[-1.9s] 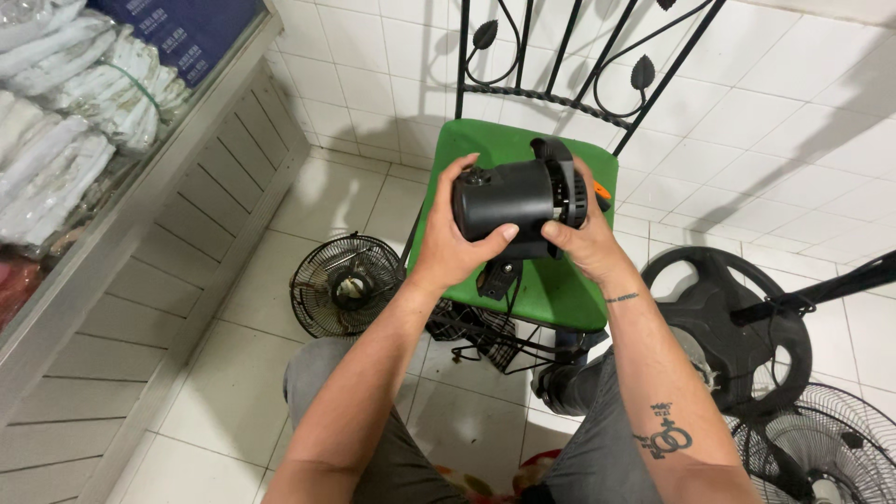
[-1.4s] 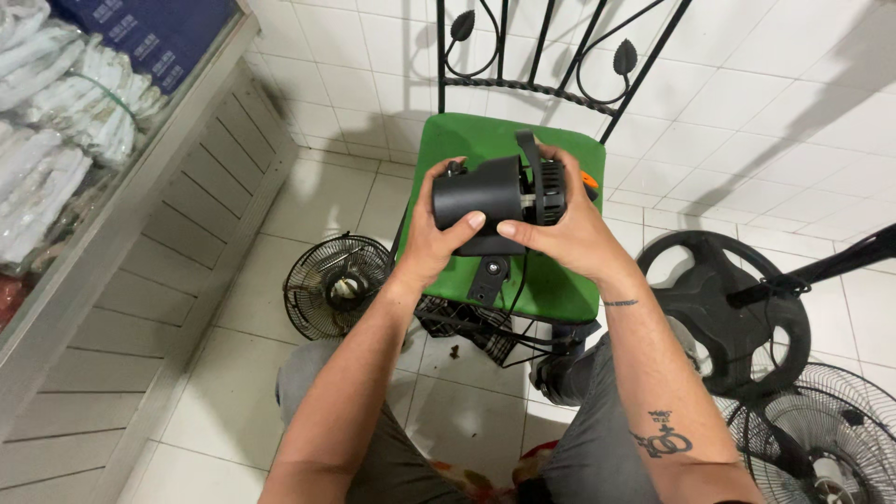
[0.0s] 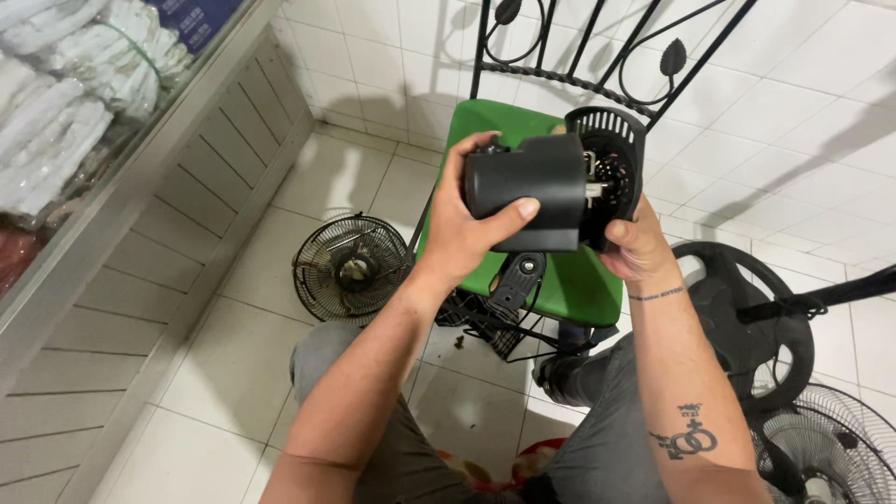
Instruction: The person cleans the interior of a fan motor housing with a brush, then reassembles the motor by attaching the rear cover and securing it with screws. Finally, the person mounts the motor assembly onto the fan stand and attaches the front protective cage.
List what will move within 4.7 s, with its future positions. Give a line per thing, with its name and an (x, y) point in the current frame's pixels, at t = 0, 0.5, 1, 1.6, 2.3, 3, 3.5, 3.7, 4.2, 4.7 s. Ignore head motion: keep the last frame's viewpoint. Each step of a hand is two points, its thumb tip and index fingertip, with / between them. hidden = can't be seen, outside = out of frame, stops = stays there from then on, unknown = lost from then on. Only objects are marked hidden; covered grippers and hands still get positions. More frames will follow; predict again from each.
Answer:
black fan motor housing: (525, 190) (530, 192) (478, 185) (463, 181) (474, 179) (485, 201) (514, 218) (512, 217) (499, 206) (480, 203)
black vented motor cover: (613, 175) (604, 175) (543, 167) (514, 146) (521, 150) (493, 185) (515, 198) (513, 197) (498, 175) (478, 177)
left hand: (531, 207)/(495, 135) (536, 220)/(499, 136) (467, 189)/(477, 137) (445, 180)/(451, 151) (465, 177)/(462, 149) (476, 190)/(454, 168) (512, 229)/(487, 156) (510, 217)/(488, 157) (487, 169)/(486, 182) (468, 169)/(451, 155)
right hand: (613, 229)/(577, 163) (588, 239)/(600, 138) (502, 218)/(559, 125) (500, 152)/(527, 128) (514, 157)/(532, 138) (477, 233)/(517, 145) (535, 217)/(535, 162) (531, 213)/(532, 163) (530, 167)/(505, 198) (615, 155)/(614, 151)

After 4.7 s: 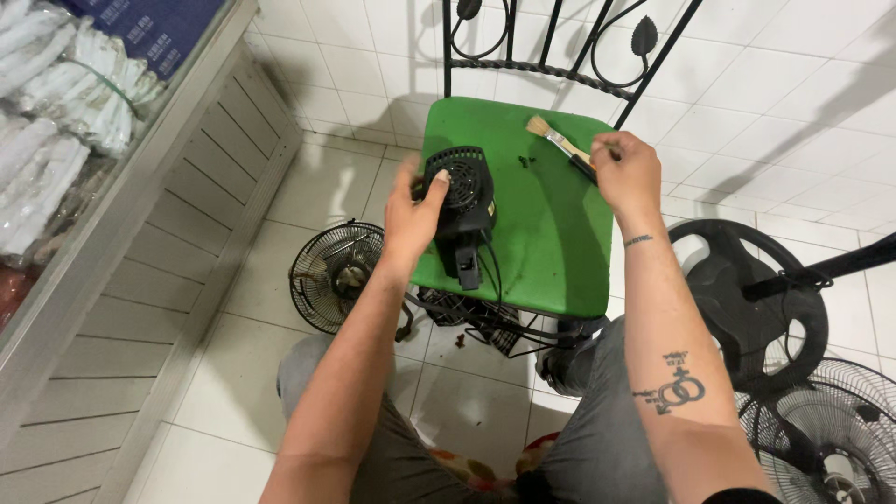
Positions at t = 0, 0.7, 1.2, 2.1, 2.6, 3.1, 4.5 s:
black fan motor housing: (461, 206) (476, 208) (479, 205) stops
black vented motor cover: (456, 181) (475, 191) (479, 187) stops
small black screw: hidden (518, 159) (511, 189) (510, 190) (501, 188) (504, 189) (498, 181)
left hand: (444, 174)/(429, 161) (494, 224)/(480, 178) (498, 224)/(475, 163) (500, 230)/(477, 162) (492, 233)/(478, 164) (497, 230)/(480, 161) (497, 222)/(474, 155)
right hand: (595, 145)/(594, 141) (525, 159)/(531, 158) (515, 186)/(520, 181) (513, 187)/(517, 183) (509, 195)/(504, 188) (507, 193)/(512, 190) (503, 184)/(503, 185)

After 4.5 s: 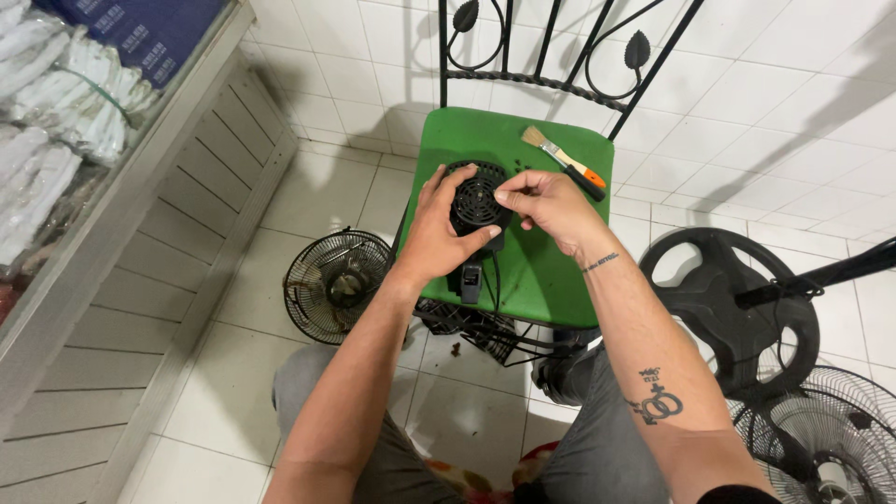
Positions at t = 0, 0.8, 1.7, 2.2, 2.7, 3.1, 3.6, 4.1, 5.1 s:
black-handled screwdriver: (578, 178) (578, 178) (574, 173) (571, 173) (554, 173) (563, 140) (514, 169) stops
left hand: (494, 234)/(472, 167) (498, 221)/(487, 185) (497, 220)/(483, 192) (498, 223)/(484, 194) (500, 224)/(484, 198) (501, 224)/(487, 199) stops
right hand: (501, 196)/(500, 196) (491, 193)/(500, 192) (567, 166)/(576, 165) (570, 183)/(579, 170) (559, 183)/(565, 167) (572, 137)/(598, 107) (522, 178)/(533, 126) (522, 174)/(539, 124) (517, 173)/(532, 119)

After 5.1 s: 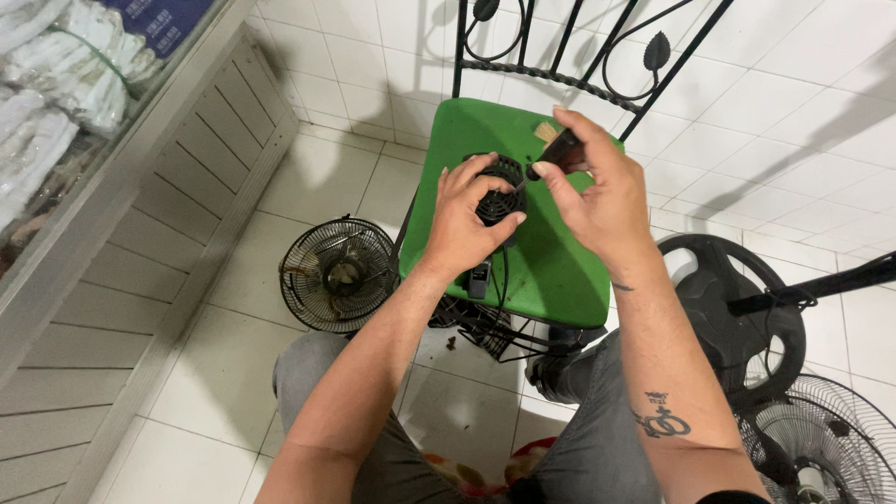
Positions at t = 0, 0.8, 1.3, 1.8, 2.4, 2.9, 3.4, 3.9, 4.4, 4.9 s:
black-handled screwdriver: (552, 157) (541, 152) (552, 147) (557, 156) (557, 148) (553, 149) (571, 141) (573, 140) (566, 146) (572, 152)
left hand: (518, 219)/(507, 194) (519, 217)/(507, 186) (521, 215)/(508, 178) (526, 189)/(518, 177) (525, 190)/(513, 182) (518, 186)/(524, 181) (519, 185)/(519, 181) (523, 186)/(520, 181) (526, 186)/(527, 176) (525, 191)/(518, 188)
right hand: (539, 168)/(559, 112) (522, 160)/(527, 124) (532, 160)/(530, 113) (512, 161)/(533, 120) (526, 154)/(545, 122) (536, 152)/(534, 120) (539, 154)/(541, 103) (544, 156)/(548, 110) (535, 169)/(548, 127) (549, 162)/(555, 131)

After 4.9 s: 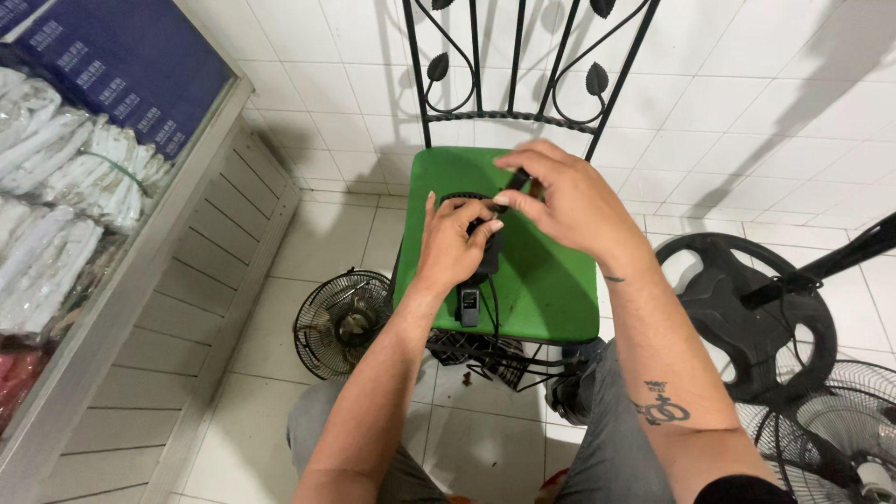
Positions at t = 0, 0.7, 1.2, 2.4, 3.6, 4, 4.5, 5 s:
black fan motor housing: (475, 245) (479, 248) (475, 238) (473, 206) (555, 227) stops
black vented motor cover: (475, 224) (478, 231) (473, 223) (469, 187) (565, 218) stops
black-handled screwdriver: (511, 189) (549, 252) (569, 286) (558, 243) (822, 389) (822, 389) (812, 319) outside
left hand: (498, 224)/(492, 222) (504, 268)/(478, 208) (495, 257)/(469, 204) (457, 211)/(426, 181) (761, 308)/(759, 278) (623, 268)/(615, 243) (564, 258)/(560, 238) (829, 328)/(833, 322)
right hand: (505, 198)/(507, 170) (530, 223)/(531, 214) (567, 220)/(579, 207) (533, 223)/(540, 221) (845, 333)/(845, 333) (636, 274)/(637, 266) (610, 266)/(608, 241) (887, 385)/outside

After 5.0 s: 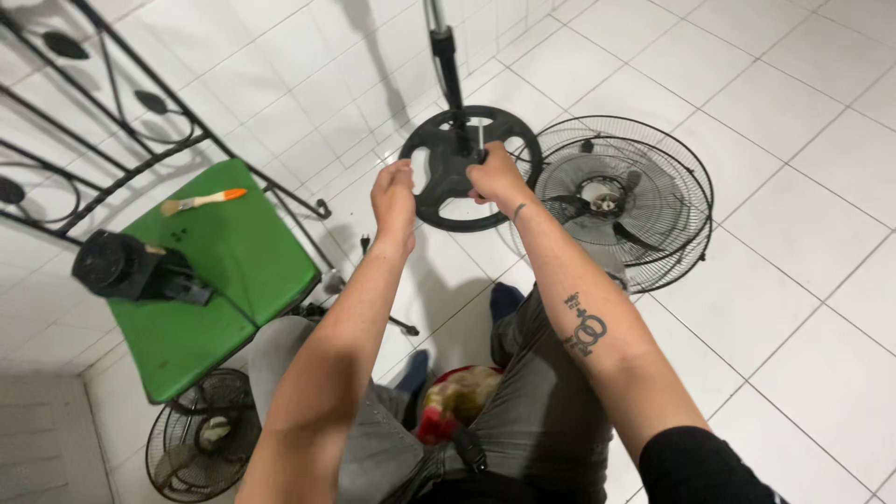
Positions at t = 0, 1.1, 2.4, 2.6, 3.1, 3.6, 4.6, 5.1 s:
black-handled screwdriver: (482, 150) (695, 166) (658, 180) (666, 179) (682, 163) (670, 175) (766, 191) (880, 39)
large black wire fan cage with open center ring: (605, 199) (605, 199) (605, 199) (605, 199) (605, 199) (605, 199) (639, 196) (701, 79)
left hand: (403, 170)/(410, 162) (616, 163)/(615, 159) (610, 234)/(607, 232) (614, 236)/(612, 230) (600, 221)/(604, 228) (596, 217)/(603, 227) (599, 186)/(605, 184) (623, 84)/(621, 92)
right hand: (470, 169)/(475, 152) (653, 206)/(659, 215) (622, 227)/(627, 234) (629, 225)/(632, 233) (627, 211)/(622, 215) (630, 222)/(636, 229) (736, 218)/(746, 225) (847, 67)/(851, 67)

